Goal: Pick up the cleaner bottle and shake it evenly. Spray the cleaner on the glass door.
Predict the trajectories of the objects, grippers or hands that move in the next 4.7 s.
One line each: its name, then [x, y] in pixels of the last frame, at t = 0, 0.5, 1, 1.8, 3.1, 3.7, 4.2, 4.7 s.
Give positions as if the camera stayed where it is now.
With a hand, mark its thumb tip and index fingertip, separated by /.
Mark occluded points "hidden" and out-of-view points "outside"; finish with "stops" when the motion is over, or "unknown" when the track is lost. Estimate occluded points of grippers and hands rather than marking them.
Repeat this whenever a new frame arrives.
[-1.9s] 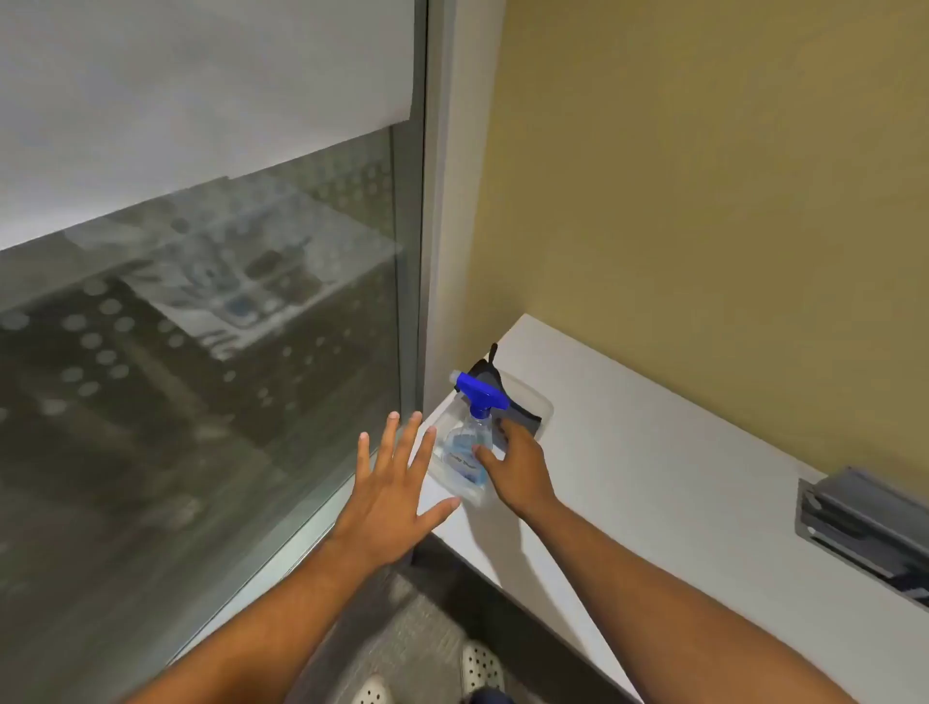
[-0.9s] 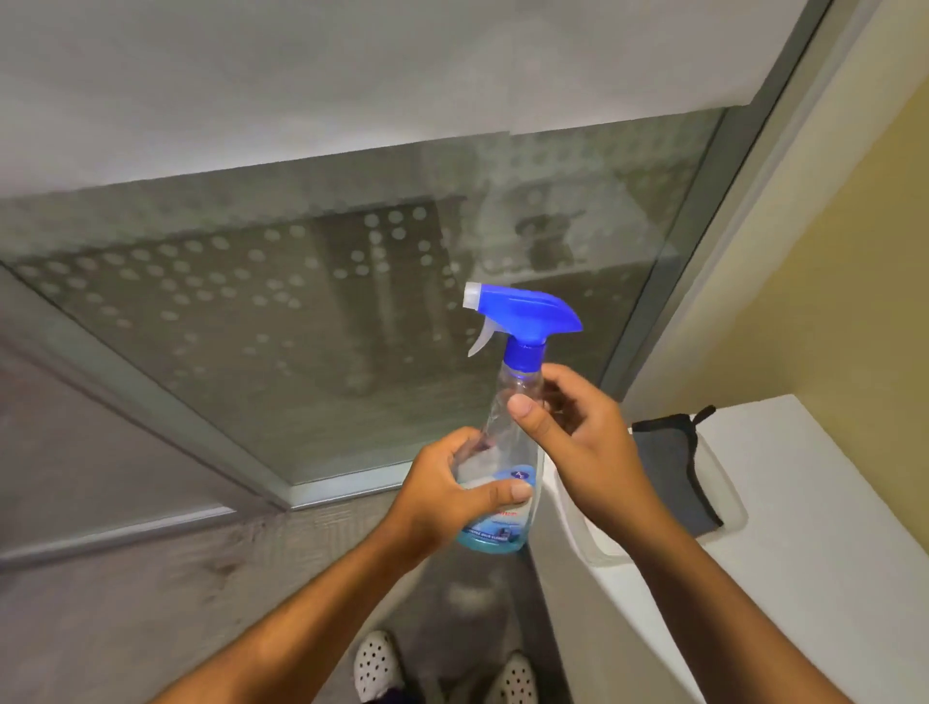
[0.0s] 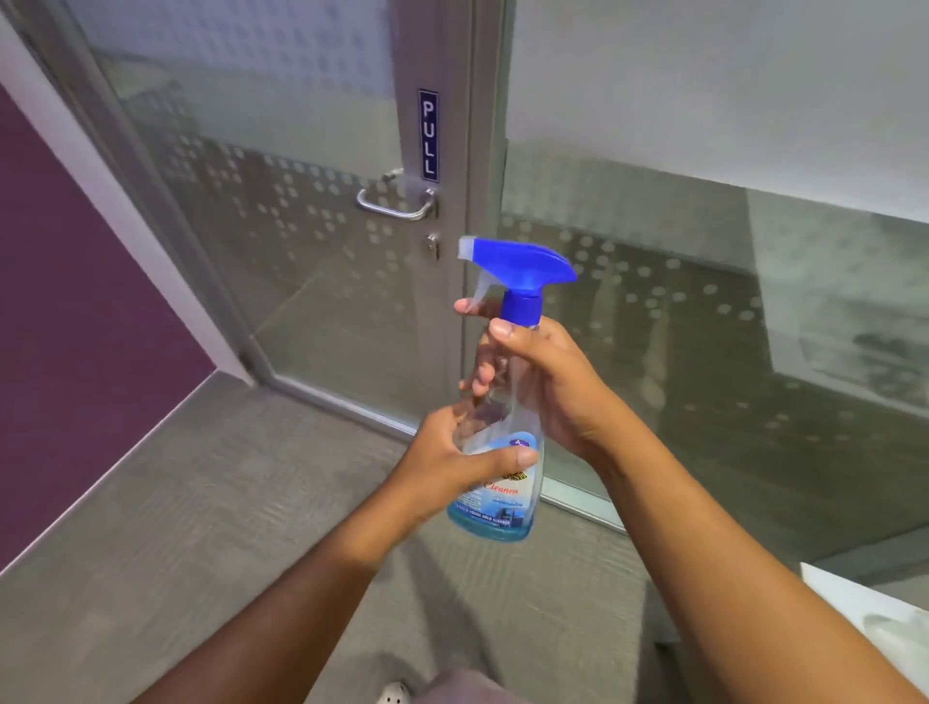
clear spray bottle with blue trigger head: [507, 399] [259, 308] [163, 198] [101, 29] outside outside outside outside
left hand: [528, 452]/[514, 412] [290, 345]/[302, 323] [192, 230]/[204, 222] [118, 65]/[180, 78] outside outside outside outside
right hand: [484, 330]/[454, 315] [210, 240]/[180, 230] [113, 133]/[99, 128] outside outside outside outside outside

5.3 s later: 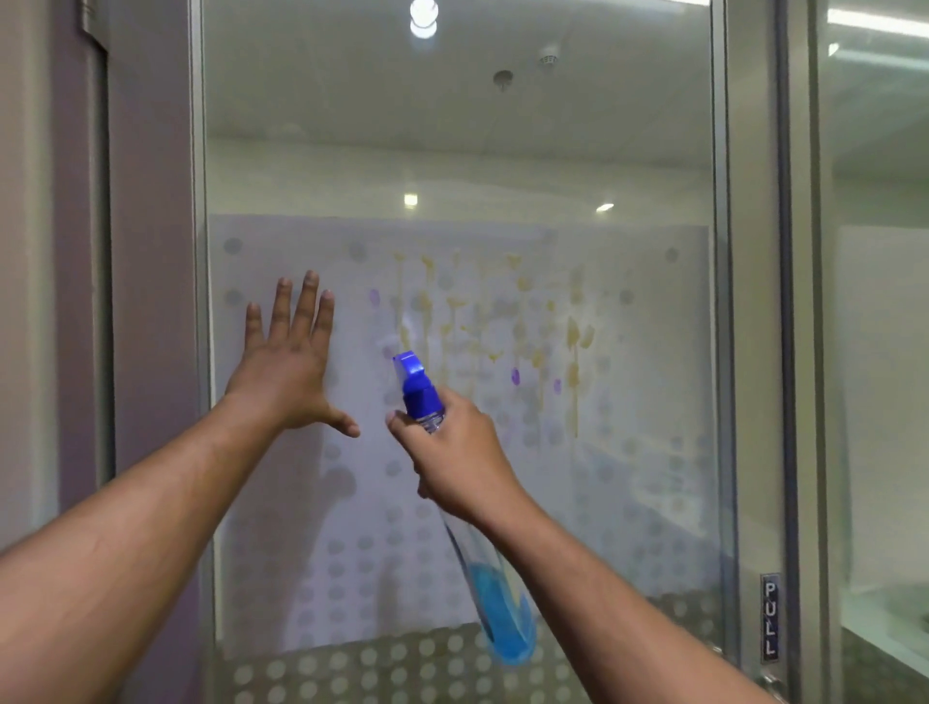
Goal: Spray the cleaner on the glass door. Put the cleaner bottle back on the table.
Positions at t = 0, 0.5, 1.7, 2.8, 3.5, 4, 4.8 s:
clear spray bottle with blue trigger head: [464, 520] [631, 515] [500, 624] outside outside outside outside
left hand: [370, 439]/[321, 289] [372, 440]/[323, 286] [368, 442]/[321, 289] [633, 535]/[589, 478] unknown
right hand: [393, 411]/[414, 426] [614, 408]/[619, 421] [441, 547]/[460, 555] [766, 622]/[765, 603] outside outside outside

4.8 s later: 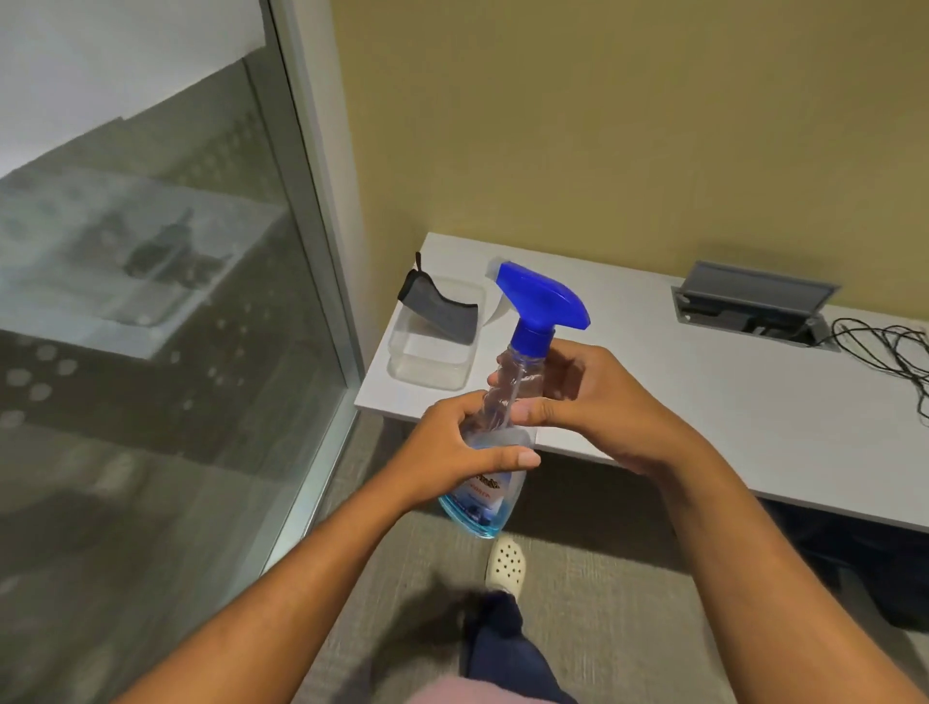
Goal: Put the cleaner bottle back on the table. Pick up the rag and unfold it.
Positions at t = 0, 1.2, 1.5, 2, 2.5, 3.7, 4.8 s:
clear spray bottle with blue trigger head: [507, 409] [510, 337] [510, 332] [506, 333] [506, 333] [506, 333] hidden
gray rag with black trim: [438, 308] [438, 308] [438, 308] [442, 301] [424, 251] [335, 488] hidden
left hand: [535, 442]/[520, 397] [511, 350]/[503, 325] [433, 298]/[418, 283] [423, 286]/[408, 293] [413, 224]/[405, 226] [272, 467]/[324, 470] unknown
right hand: [508, 399]/[503, 352] [499, 330]/[515, 305] [499, 339]/[521, 304] [478, 372]/[486, 358] [447, 249]/[448, 231] [286, 466]/[278, 492] unknown

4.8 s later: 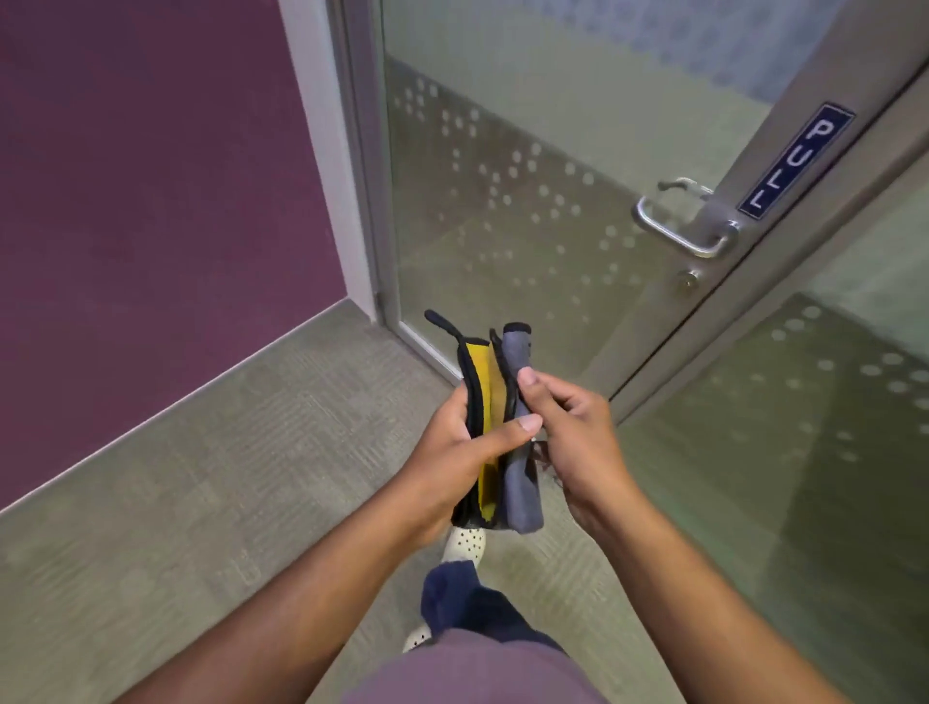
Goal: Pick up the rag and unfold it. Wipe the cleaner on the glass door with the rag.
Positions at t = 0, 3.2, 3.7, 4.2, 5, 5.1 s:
gray rag with black trim: [496, 428] hidden outside outside outside outside
left hand: [530, 422]/[522, 383] outside outside outside outside outside

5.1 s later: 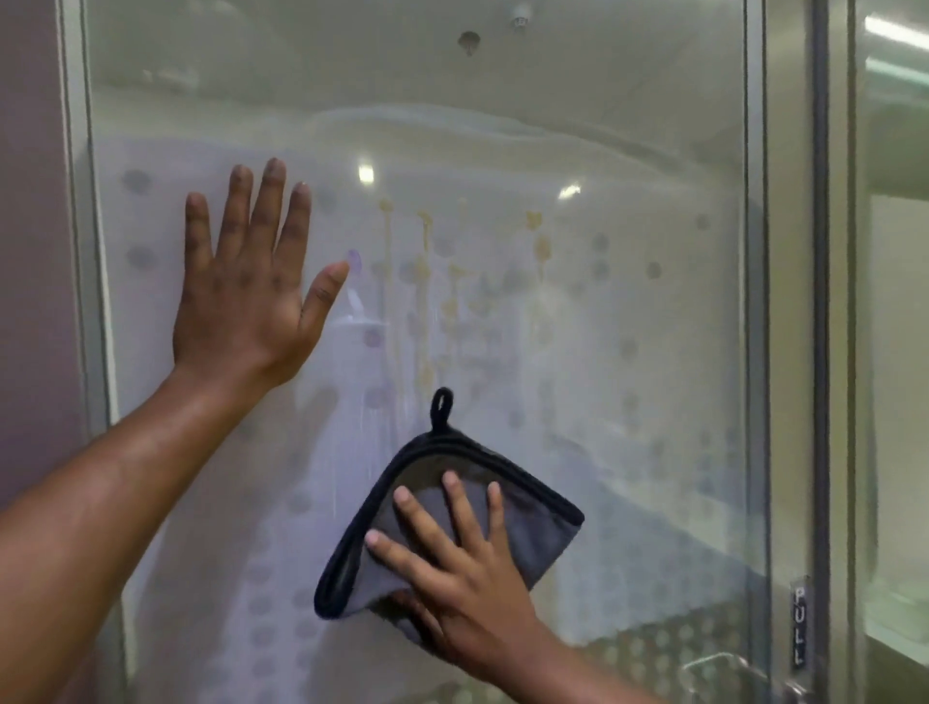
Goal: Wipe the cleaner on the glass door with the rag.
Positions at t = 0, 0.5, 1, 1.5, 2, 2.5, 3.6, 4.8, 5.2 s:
gray rag with black trim: [447, 534] [465, 461] [710, 488] [328, 617] [639, 605] outside [688, 457] [519, 254] [605, 392]
left hand: [333, 260]/[289, 180] [333, 259]/[291, 179] [340, 260]/[295, 178] [336, 258]/[292, 176] [333, 394]/[293, 317] [324, 392]/[293, 318] [320, 400]/[292, 323] [284, 329]/[241, 251] [286, 327]/[244, 250]
right hand: [393, 580]/[378, 521] [402, 462]/[418, 389] [686, 457]/[718, 435] [296, 672]/[260, 622] [608, 569]/[637, 541] outside [649, 462]/[655, 401] [455, 265]/[448, 211] [551, 421]/[536, 363]

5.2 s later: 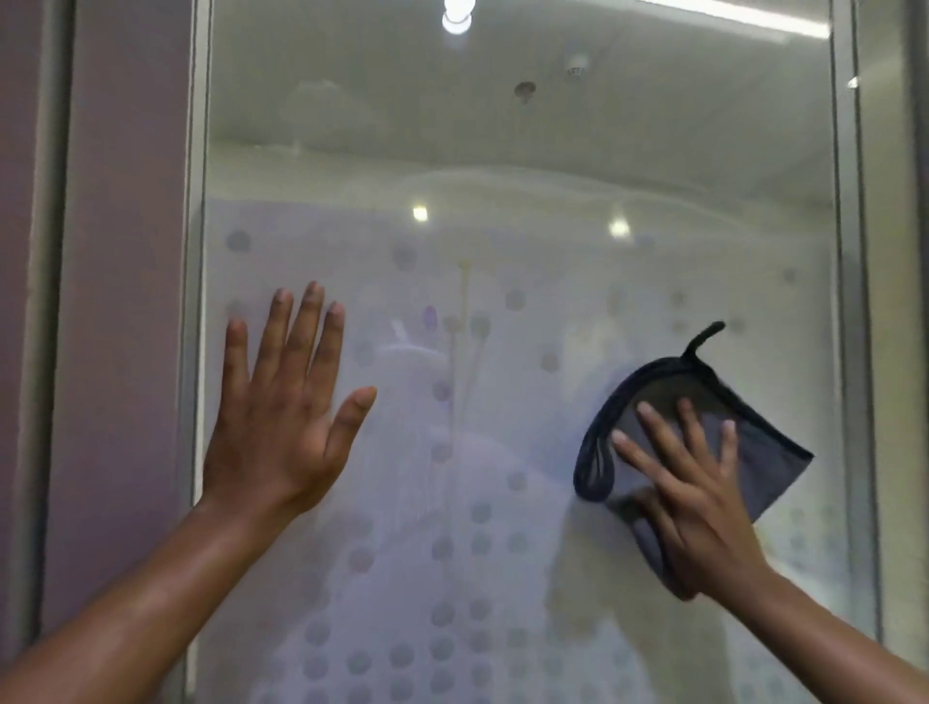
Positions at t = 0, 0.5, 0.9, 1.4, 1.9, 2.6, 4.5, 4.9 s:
gray rag with black trim: [690, 462] [487, 386] [512, 397] [426, 506] [314, 573] [702, 423] [752, 361] hidden
left hand: [364, 383]/[328, 305] [335, 367]/[325, 295] [308, 382]/[282, 299] [284, 369]/[276, 295] [288, 373]/[280, 297] [306, 383]/[281, 300] [329, 440]/[288, 343] unknown
right hand: [626, 488]/[611, 425] [424, 418]/[409, 360] [458, 424]/[431, 375] [351, 531]/[354, 462] [268, 631]/[242, 585] [661, 378]/[690, 338] [728, 320]/[757, 294] unknown

